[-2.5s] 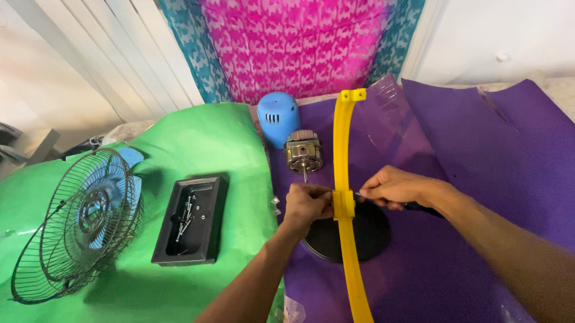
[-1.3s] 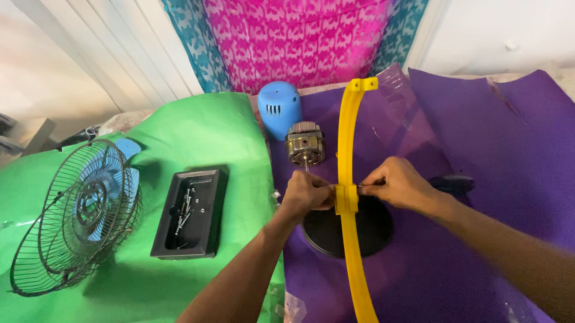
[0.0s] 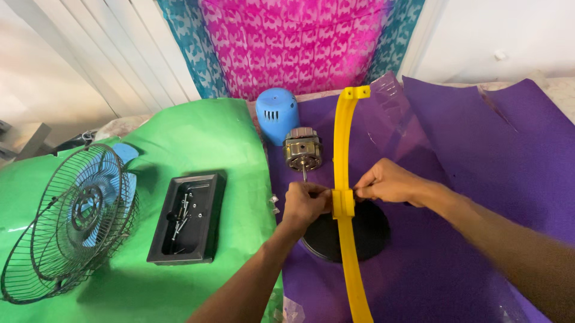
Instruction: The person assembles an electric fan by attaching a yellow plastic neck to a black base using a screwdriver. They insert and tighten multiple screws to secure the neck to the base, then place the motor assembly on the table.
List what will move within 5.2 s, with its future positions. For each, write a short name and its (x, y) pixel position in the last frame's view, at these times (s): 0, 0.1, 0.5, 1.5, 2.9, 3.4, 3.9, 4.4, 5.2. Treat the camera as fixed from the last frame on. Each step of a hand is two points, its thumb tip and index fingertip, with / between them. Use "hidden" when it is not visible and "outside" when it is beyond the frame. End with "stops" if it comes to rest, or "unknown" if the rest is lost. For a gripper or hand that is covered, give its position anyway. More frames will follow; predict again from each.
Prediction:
yellow curved plastic fan neck: (342, 204) (342, 203) (342, 204) (340, 205) (333, 191) (320, 178) (320, 181) (346, 201) (343, 208)
round black fan base: (346, 231) (346, 231) (346, 231) (346, 231) (347, 219) (340, 204) (338, 210) (340, 233) (336, 231)
black-handled screwdriver: (411, 202) (408, 206) (408, 204) (406, 204) (398, 193) (403, 183) (407, 191) (407, 195) (408, 197)
left hand: (329, 191)/(330, 191) (328, 193)/(329, 190) (327, 192)/(327, 194) (326, 195)/(325, 194) (347, 187)/(332, 184) (321, 164)/(321, 170) (322, 164)/(323, 171) (362, 204)/(346, 189) (318, 168)/(313, 162)
right hand: (359, 194)/(356, 198) (358, 193)/(354, 200) (356, 196)/(350, 195) (355, 196)/(350, 195) (375, 184)/(373, 175) (366, 169)/(358, 169) (370, 173)/(365, 176) (371, 171)/(367, 177) (371, 175)/(362, 175)

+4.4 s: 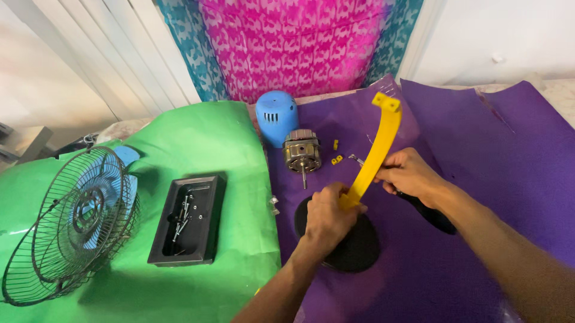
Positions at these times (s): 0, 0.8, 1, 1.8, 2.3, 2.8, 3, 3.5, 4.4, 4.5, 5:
yellow curved plastic fan neck: (348, 203) (344, 210) (344, 210) (344, 210) (347, 205) (335, 191) (325, 175) (313, 180) (325, 186) (325, 186) (328, 193)
round black fan base: (341, 235) (338, 233) (338, 233) (338, 233) (338, 233) (348, 220) (349, 197) (328, 209) (327, 221) stops
black-handled screwdriver: (409, 197) (410, 200) (412, 205) (398, 201) (433, 226) (422, 220) (418, 217) (403, 211) (402, 220) stops
left hand: (364, 206)/(348, 191) (320, 170)/(315, 164) (256, 172)/(249, 166) (219, 184)/(214, 179) (360, 214)/(331, 166) (347, 196)/(341, 182) (329, 176)/(328, 167) (314, 170)/(325, 175) (337, 190)/(321, 165) (338, 189)/(321, 168) (329, 183)/(326, 180)
right hand: (373, 173)/(368, 180) (373, 178)/(364, 177) (382, 181)/(374, 177) (366, 175)/(361, 178) (399, 194)/(394, 197) (387, 181)/(383, 186) (385, 177)/(379, 178) (380, 204)/(375, 186) (377, 202)/(363, 193) stops

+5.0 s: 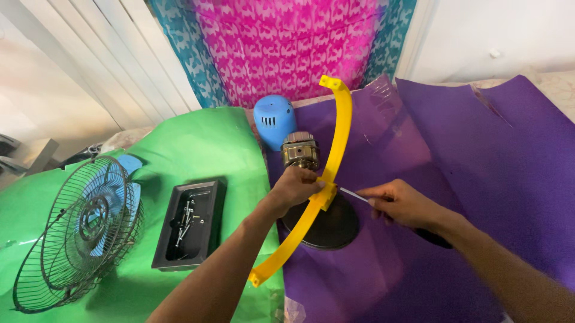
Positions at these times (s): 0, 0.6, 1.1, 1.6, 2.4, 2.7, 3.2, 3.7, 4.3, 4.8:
yellow curved plastic fan neck: (323, 195) (331, 210) (329, 212) stops
round black fan base: (322, 220) (334, 235) (328, 241) stops
black-handled screwdriver: (400, 220) (402, 214) (397, 212) (410, 203) (407, 213) (410, 199) (401, 215) (413, 204) (399, 216) (413, 200)
left hand: (323, 185)/(321, 182) (322, 196)/(323, 196) (318, 200)/(320, 201) (318, 199)/(317, 204) (319, 201)/(320, 201) (318, 200)/(319, 203) (320, 203)/(321, 201) (321, 201)/(321, 206) stops
right hand: (372, 203)/(356, 196) (366, 202)/(365, 213) (356, 202)/(361, 215) (356, 207)/(355, 201) (353, 210)/(351, 205) (354, 207)/(354, 200) (353, 206)/(355, 215) (350, 207)/(358, 208) (351, 205)/(357, 216) (351, 205)/(355, 208)

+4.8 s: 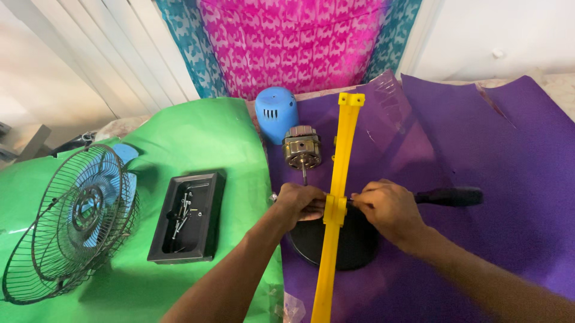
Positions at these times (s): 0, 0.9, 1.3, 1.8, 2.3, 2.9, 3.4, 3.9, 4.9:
black-handled screwdriver: (419, 197) (417, 212) (420, 206) (407, 212) (417, 199) (406, 223) (420, 217) (406, 226) (417, 209)
right hand: (355, 200)/(359, 203) (351, 205)/(352, 199) (352, 205)/(350, 201) (353, 203)/(352, 210) (351, 203)/(353, 204) (351, 201)/(354, 215) (351, 207)/(353, 202) (353, 206)/(350, 214) (352, 204)/(350, 205)

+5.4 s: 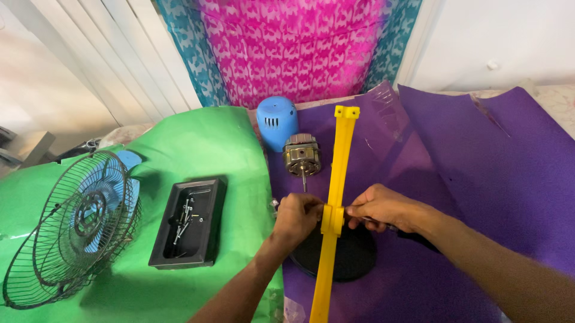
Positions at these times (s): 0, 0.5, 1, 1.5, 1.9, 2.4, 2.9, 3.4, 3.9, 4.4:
yellow curved plastic fan neck: (332, 220) (334, 222) (338, 211) (335, 206) (335, 206) (332, 204) (335, 207) (337, 207) (334, 207) (325, 199)
round black fan base: (332, 248) (332, 248) (340, 236) (337, 231) stops
black-handled screwdriver: (402, 232) (413, 208) (417, 216) (412, 220) (408, 214) (398, 216) (401, 208) (410, 212) (399, 216) (397, 204)
left hand: (321, 208)/(321, 205) (322, 205)/(324, 209) (324, 198)/(324, 191) (281, 223)/(276, 181) (285, 235)/(278, 191) (321, 195)/(322, 191) (323, 194)/(324, 197) (335, 192)/(329, 197) (343, 207)/(329, 198) (332, 197)/(322, 194)
right hand: (350, 209)/(348, 218) (349, 212)/(348, 207) (353, 205)/(350, 200) (351, 202)/(348, 198) (347, 198)/(344, 193) (347, 195)/(346, 200) (354, 202)/(349, 202) (361, 198)/(357, 190) (370, 206)/(364, 202) (366, 194)/(351, 190)

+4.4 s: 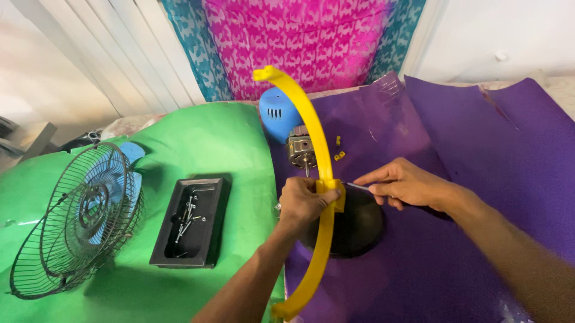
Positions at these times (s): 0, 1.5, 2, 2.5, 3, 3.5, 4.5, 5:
yellow curved plastic fan neck: (330, 195) (342, 202) stops
black-handled screwdriver: (404, 201) (409, 208) (418, 207) (413, 212) (413, 212) (413, 213) (414, 221) (422, 213)
right hand: (372, 190)/(356, 186) (370, 195)/(370, 204) (367, 203)/(363, 193) (366, 195)/(367, 208) (364, 206)/(363, 201) (366, 199)/(366, 207) (365, 199)/(365, 209) (361, 203)/(363, 196)

